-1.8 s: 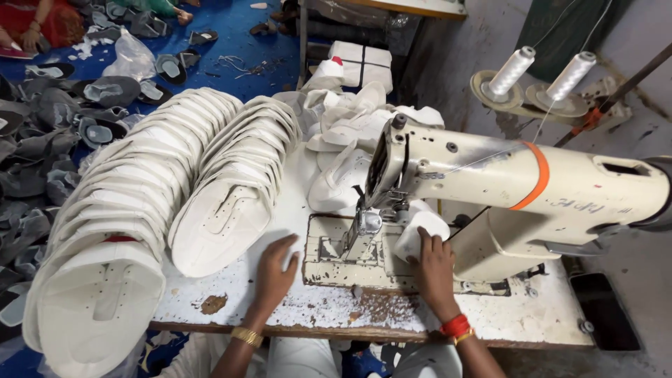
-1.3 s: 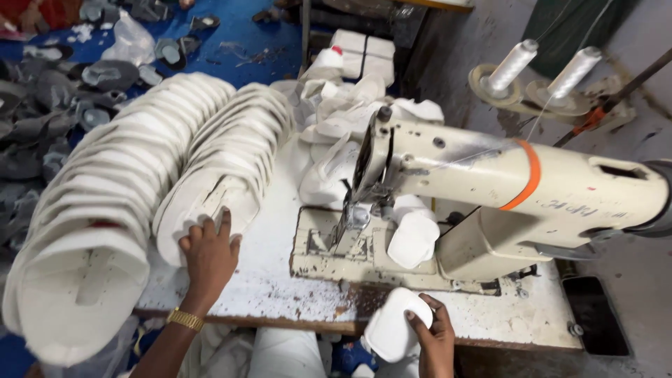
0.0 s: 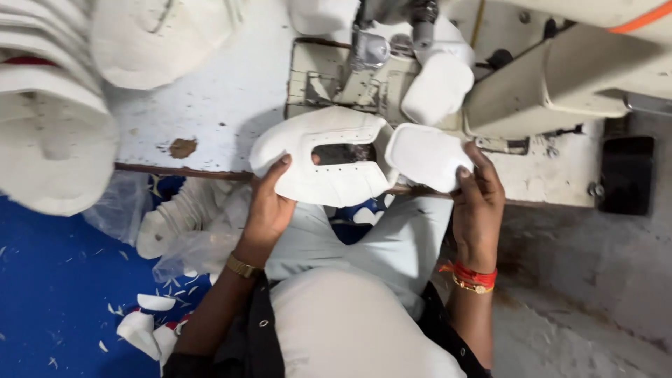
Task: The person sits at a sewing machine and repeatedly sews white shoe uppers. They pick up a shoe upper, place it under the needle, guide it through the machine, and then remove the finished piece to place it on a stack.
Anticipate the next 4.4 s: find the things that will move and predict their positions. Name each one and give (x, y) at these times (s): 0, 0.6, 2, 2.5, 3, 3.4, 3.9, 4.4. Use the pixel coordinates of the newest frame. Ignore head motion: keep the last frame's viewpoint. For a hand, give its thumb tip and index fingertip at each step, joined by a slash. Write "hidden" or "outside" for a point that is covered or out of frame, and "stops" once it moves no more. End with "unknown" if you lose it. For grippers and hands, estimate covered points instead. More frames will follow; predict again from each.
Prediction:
white shoe upper: (320, 155) (333, 157) (328, 162) (337, 162) (372, 92) (376, 73) (385, 69) (383, 72)
white shoe tongue: (427, 156) (375, 164) (356, 166) (368, 167) (406, 93) (409, 53) (402, 54) (400, 54)
left hand: (288, 162)/(293, 143) (311, 159)/(312, 137) (300, 167)/(299, 149) (308, 163)/(305, 142) (341, 90)/(340, 66) (346, 63)/(333, 41) (347, 78)/(341, 63) (345, 78)/(338, 62)
right hand: (463, 173)/(470, 147) (404, 168)/(402, 144) (384, 168)/(398, 136) (393, 192)/(410, 142) (439, 129)/(464, 62) (450, 76)/(460, 22) (621, 127)/outside (591, 126)/(647, 112)

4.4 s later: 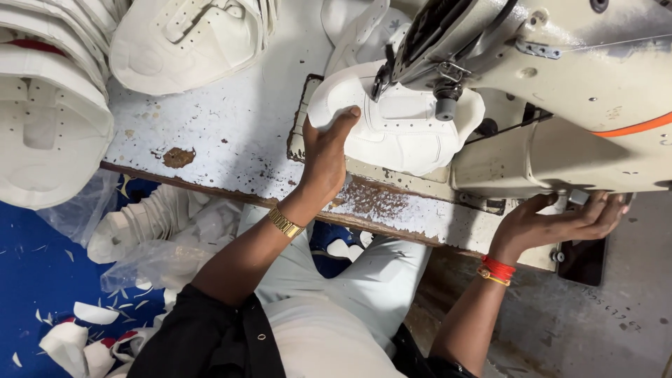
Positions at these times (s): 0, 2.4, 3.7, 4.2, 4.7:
white shoe upper: (391, 118) (393, 125) (356, 62) (360, 48) (352, 64)
left hand: (355, 117)/(350, 101) (347, 80)/(345, 66) (354, 107)/(356, 90) (372, 62)/(376, 10) (341, 83)/(335, 54)
right hand: (556, 193)/(601, 191) outside outside outside unknown

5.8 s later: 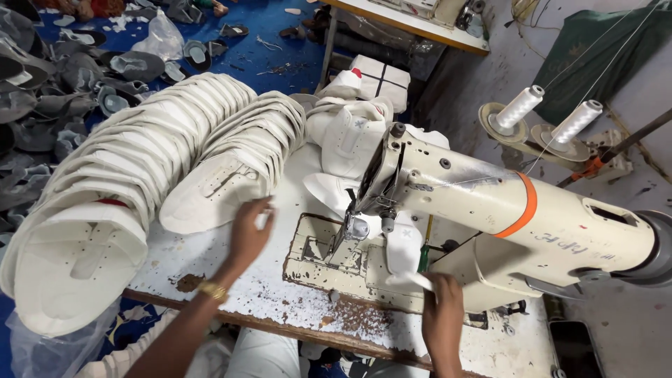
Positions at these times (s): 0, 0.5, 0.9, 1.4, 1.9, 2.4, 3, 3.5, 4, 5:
white shoe upper: (215, 192) (222, 205) (238, 261) (278, 275) (301, 288) (315, 296) (322, 297) (333, 291) (335, 281) (323, 285)
white shoe tongue: (410, 280) (398, 303) (381, 305) (400, 302) (407, 301) (407, 302) (400, 312) (380, 303) (361, 292) (346, 291)
left hand: (274, 213)/(272, 196) (248, 247)/(235, 213) (267, 332)/(271, 269) (246, 298)/(259, 276) (259, 298)/(273, 282) (283, 294)/(297, 285) (299, 291)/(307, 279) (310, 286)/(312, 274) (313, 281)/(313, 268) (299, 285)/(300, 273)
right hand: (429, 293)/(429, 274) (406, 336)/(408, 318) (391, 326)/(414, 302) (421, 329)/(429, 305) (430, 325)/(442, 301) (430, 325)/(446, 298) (421, 328)/(429, 300) (401, 317)/(405, 287) (381, 306)/(385, 279) (368, 302)/(377, 272)

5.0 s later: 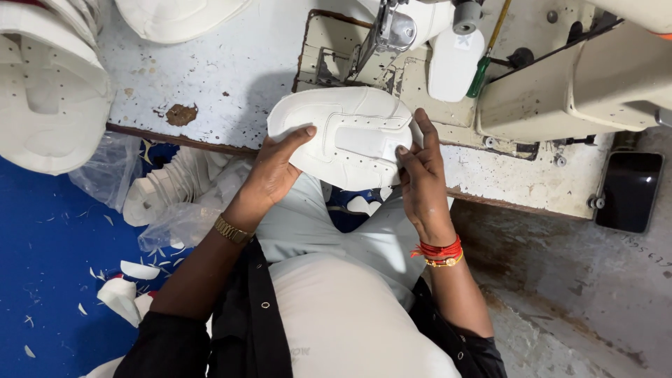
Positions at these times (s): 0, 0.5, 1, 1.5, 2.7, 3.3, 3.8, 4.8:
white shoe upper: (341, 136) (340, 136) (346, 141) (360, 146) (394, 34) (399, 26) (383, 35) (385, 36)
white shoe tongue: (373, 143) (366, 145) (372, 148) (389, 148) (432, 19) (422, 14) (411, 19) (413, 30)
left hand: (310, 132)/(311, 113) (312, 138)/(313, 116) (314, 137)/(319, 128) (328, 137)/(332, 119) (361, 20)/outside (356, 36)/(348, 15) (355, 34)/(347, 13) outside
right hand: (401, 153)/(416, 111) (394, 153)/(415, 115) (400, 158)/(420, 121) (414, 176)/(436, 131) (465, 59)/outside (610, 108)/outside (612, 119)/(664, 116) (605, 143)/outside

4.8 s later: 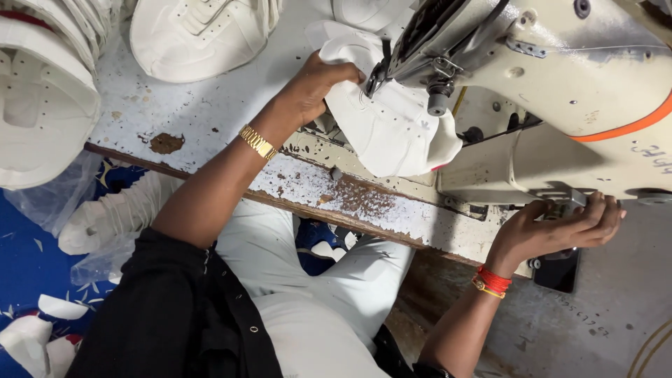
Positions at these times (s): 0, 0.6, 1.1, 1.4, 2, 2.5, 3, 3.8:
white shoe upper: (388, 116) (392, 114) (395, 108) (381, 110) (375, 36) (382, 58) (368, 43) (368, 43)
white shoe upper: (197, 35) (197, 35) (197, 35) (197, 35) (197, 35) (197, 35) (197, 35) (213, 17)
white shoe tongue: (433, 138) (433, 138) (433, 138) (433, 138) (433, 138) (433, 138) (433, 138) (429, 159)
left hand: (359, 78)/(363, 71) (363, 80)/(369, 71) (364, 70)/(369, 67) (349, 85)/(335, 84) (364, 54)/(356, 32) (370, 75)/(372, 52) (328, 119)/(325, 86) (252, 67)/(241, 32)
right hand: (546, 214)/(592, 196) (565, 200)/(599, 192) outside outside unknown

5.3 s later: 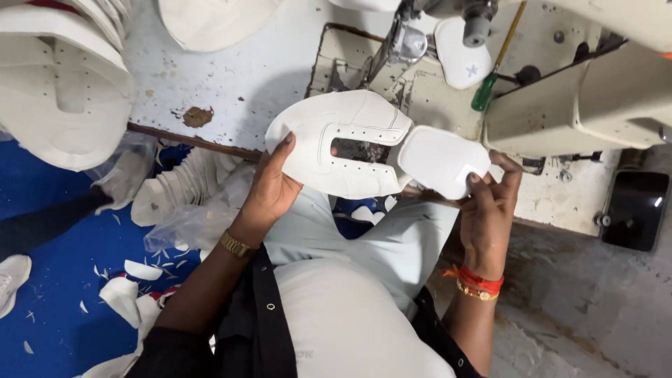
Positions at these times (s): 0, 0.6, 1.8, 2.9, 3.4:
white shoe upper: (338, 143) (350, 140) (340, 142) (397, 68) (405, 50)
white shoe tongue: (443, 163) (402, 151) (370, 148) (433, 65) (441, 35)
left hand: (290, 139)/(303, 125) (318, 136)/(323, 116) (313, 141)/(314, 119) (367, 57)/(361, 34) (377, 45)/(368, 25)
right hand: (472, 176)/(492, 153) (422, 161)/(434, 131) (395, 155)/(417, 118) (465, 101)/(503, 28) (516, 77)/(547, 10)

